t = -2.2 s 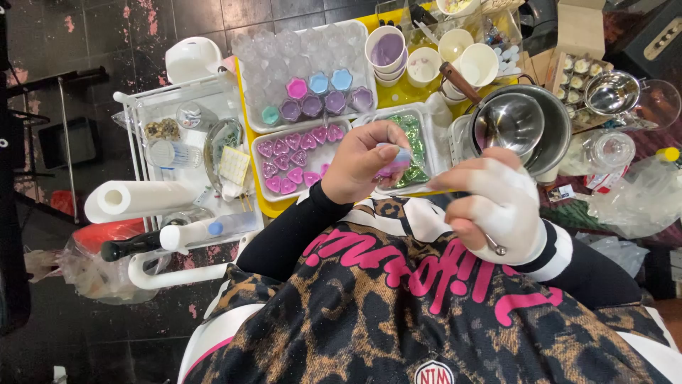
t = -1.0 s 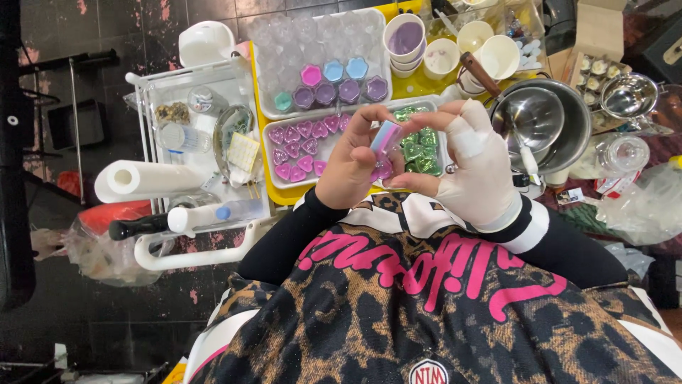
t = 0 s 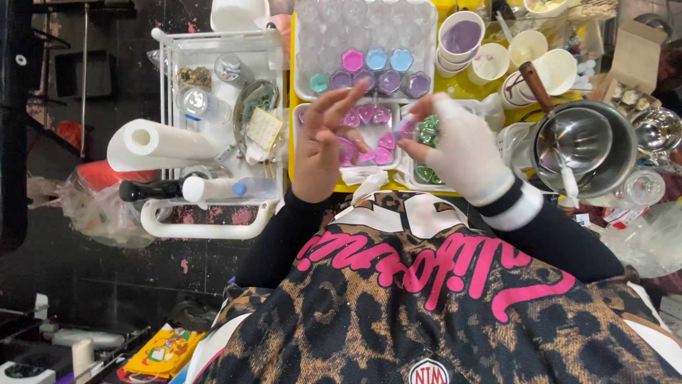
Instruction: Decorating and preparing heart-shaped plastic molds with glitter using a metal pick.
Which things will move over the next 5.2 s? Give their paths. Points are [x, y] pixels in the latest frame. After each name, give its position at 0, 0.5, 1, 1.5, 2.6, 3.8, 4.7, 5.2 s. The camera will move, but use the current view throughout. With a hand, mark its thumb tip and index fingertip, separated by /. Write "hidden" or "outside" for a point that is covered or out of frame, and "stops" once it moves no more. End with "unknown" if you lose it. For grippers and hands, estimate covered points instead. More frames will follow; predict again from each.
long metal pick: hidden hidden hidden hidden hidden [439, 142] [436, 140] [418, 141]
pink heart-shaped mold: [407, 128] [401, 120] [397, 113] [393, 108] [341, 95] stops
pink heart-shaped mold: [345, 153] [308, 164] [322, 165] [333, 164] [386, 147] [384, 137] [375, 141] [372, 142]
left hand: [323, 136]/[344, 90] [284, 157]/[297, 120] [298, 156]/[317, 123] [298, 146]/[333, 120] [365, 149]/[396, 139] [371, 146]/[392, 116] [350, 124]/[396, 125] [345, 118]/[392, 133]
right hand: [401, 143]/[418, 110] [370, 132]/[381, 101] [381, 131]/[394, 95] [388, 116]/[403, 106] [393, 167]/[378, 118] [481, 159]/[458, 164] [484, 152]/[459, 158] [452, 161]/[443, 168]

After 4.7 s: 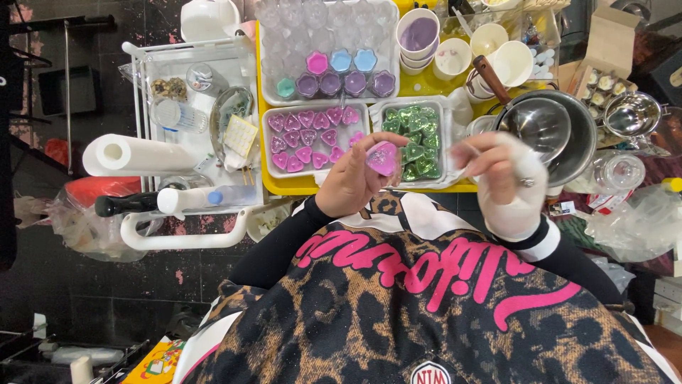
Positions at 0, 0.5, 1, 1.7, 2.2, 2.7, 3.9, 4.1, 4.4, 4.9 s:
long metal pick: [448, 156] [429, 158] [437, 157] [402, 110] [431, 144] [423, 124] [417, 128] [425, 133] [407, 166] [392, 166]
left hand: [355, 142]/[402, 141] [350, 137]/[398, 149] [352, 132]/[391, 161] [368, 138]/[410, 151] [342, 134]/[395, 165] [346, 126]/[396, 161] [349, 123]/[389, 167] [350, 121]/[388, 169] [348, 122]/[381, 166] [349, 120]/[380, 163]
right hand: [501, 168]/[472, 173] [467, 179]/[456, 184] [481, 179]/[463, 182] [389, 194]/[419, 172] [488, 178]/[460, 178] [480, 162]/[457, 168] [449, 184]/[440, 176] [464, 186]/[443, 177] [435, 188]/[428, 193] [403, 195]/[406, 196]

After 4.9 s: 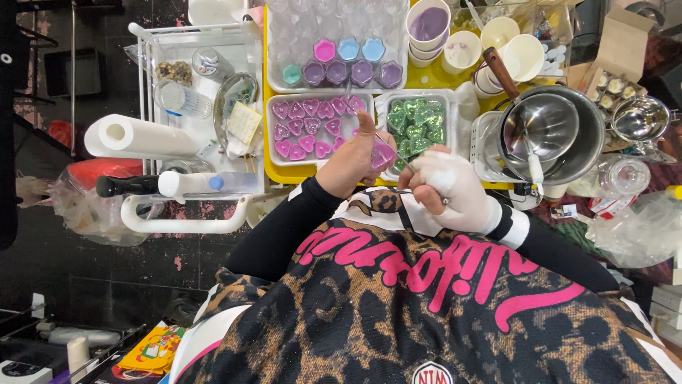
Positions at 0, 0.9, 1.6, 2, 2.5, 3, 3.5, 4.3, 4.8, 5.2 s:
long metal pick: [403, 160] [404, 158] [405, 157] [408, 157] [440, 134] [420, 146] [418, 146] [441, 113] [430, 88] [427, 85]
pink heart-shaped mold: [382, 156] [382, 154] [383, 153] [385, 150] [388, 143] [389, 144] [386, 143] [313, 144] [303, 146] [301, 148]
left hand: [359, 111]/[389, 157] [360, 112]/[387, 160] [357, 111]/[390, 157] [361, 111]/[392, 155] [356, 116]/[408, 135] [359, 115]/[405, 139] [356, 117]/[402, 138] [282, 131]/[320, 136] [270, 131]/[311, 137] [269, 136]/[309, 138]
right hand: [414, 190]/[416, 192] [411, 189]/[420, 192] [414, 188]/[423, 193] [415, 183]/[415, 184] [464, 171]/[460, 180] [440, 177]/[448, 187] [434, 173]/[431, 178] [434, 138]/[424, 133] [386, 137]/[391, 123] [394, 138]/[394, 123]

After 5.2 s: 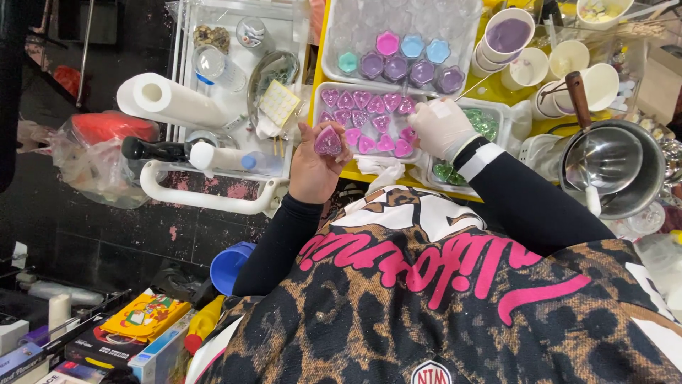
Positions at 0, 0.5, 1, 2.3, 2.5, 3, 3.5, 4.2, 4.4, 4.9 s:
long metal pick: [460, 95] [461, 99] [461, 99] [455, 96] [465, 94] hidden hidden [488, 108] stops
pink heart-shaped mold: [328, 142] [332, 142] [335, 143] [334, 143] [342, 137] [380, 122] [396, 127] [396, 147] stops
pink heart-shaped mold: [408, 134] [408, 134] [408, 134] [398, 126] [402, 126] [399, 164] [398, 167] [394, 186] [392, 183] [390, 189]
left hand: [298, 125]/[337, 132] [299, 126]/[341, 132] [303, 128]/[345, 134] [303, 127]/[349, 132] [311, 121]/[358, 128] [341, 101]/[395, 111] [363, 109]/[405, 119] [360, 122]/[420, 130] [356, 121]/[416, 133] [359, 121]/[414, 145]
right hand: [418, 144]/[420, 128] [417, 140]/[423, 128] [419, 139]/[419, 127] [409, 137]/[404, 115] [405, 143]/[410, 113] [394, 178]/[409, 144] [385, 186]/[423, 145] [399, 164]/[394, 128] [403, 158]/[403, 128] [396, 178]/[419, 149]

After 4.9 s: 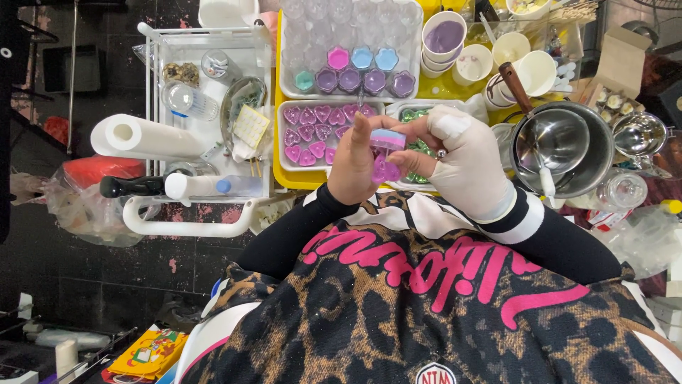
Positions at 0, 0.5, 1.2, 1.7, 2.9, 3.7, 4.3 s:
long metal pick: [462, 90] [512, 120] [450, 174] [436, 170] [445, 168] stops
pink heart-shaped mold: [388, 140] [392, 145] [396, 140] [392, 143] [395, 152] [396, 157] [397, 160]
left hand: [351, 117]/[404, 135] [376, 124]/[405, 140] [384, 122]/[404, 130] [378, 129]/[400, 132] [379, 143]/[403, 143] [387, 143]/[406, 144] [388, 151]/[407, 149]
right hand: [390, 164]/[408, 136] [590, 205]/[526, 126] [482, 193]/[466, 195] [465, 194]/[458, 202] [478, 200]/[469, 212] [481, 188]/[467, 204] [481, 180]/[474, 204]

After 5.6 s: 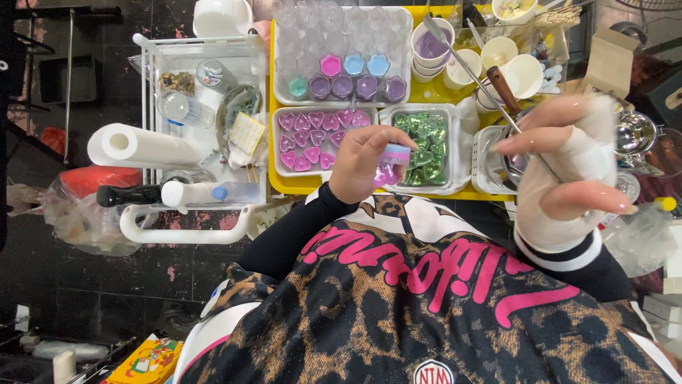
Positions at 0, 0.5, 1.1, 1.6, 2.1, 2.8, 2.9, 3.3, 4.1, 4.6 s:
long metal pick: [506, 117] [461, 97] [458, 104] [462, 99] hidden hidden hidden hidden hidden hidden
pink heart-shaped mold: [395, 156] [394, 140] [398, 137] [403, 132] [400, 131] [392, 131] [392, 131] [389, 130] [375, 126] [362, 123]
pink heart-shaped mold: [387, 174] [381, 173] [384, 180] [382, 183] [321, 181] [324, 182] [324, 182] [324, 182] [352, 166] [400, 160]
left hand: [384, 133]/[410, 148] [364, 148]/[400, 107] [378, 145]/[397, 117] [373, 146]/[386, 97] [273, 159]/[281, 113] [285, 152]/[288, 117] [286, 152]/[289, 118] [289, 153]/[289, 118] [302, 148]/[322, 94] [363, 134]/[401, 121]
right hand: [622, 212]/[508, 155] [399, 176]/[422, 122] [392, 166]/[408, 115] [404, 159]/[405, 110] [400, 143]/[392, 124] [402, 138]/[393, 127] [400, 139]/[394, 128] [404, 140]/[390, 122] [368, 193]/[362, 133] [405, 180]/[395, 140]

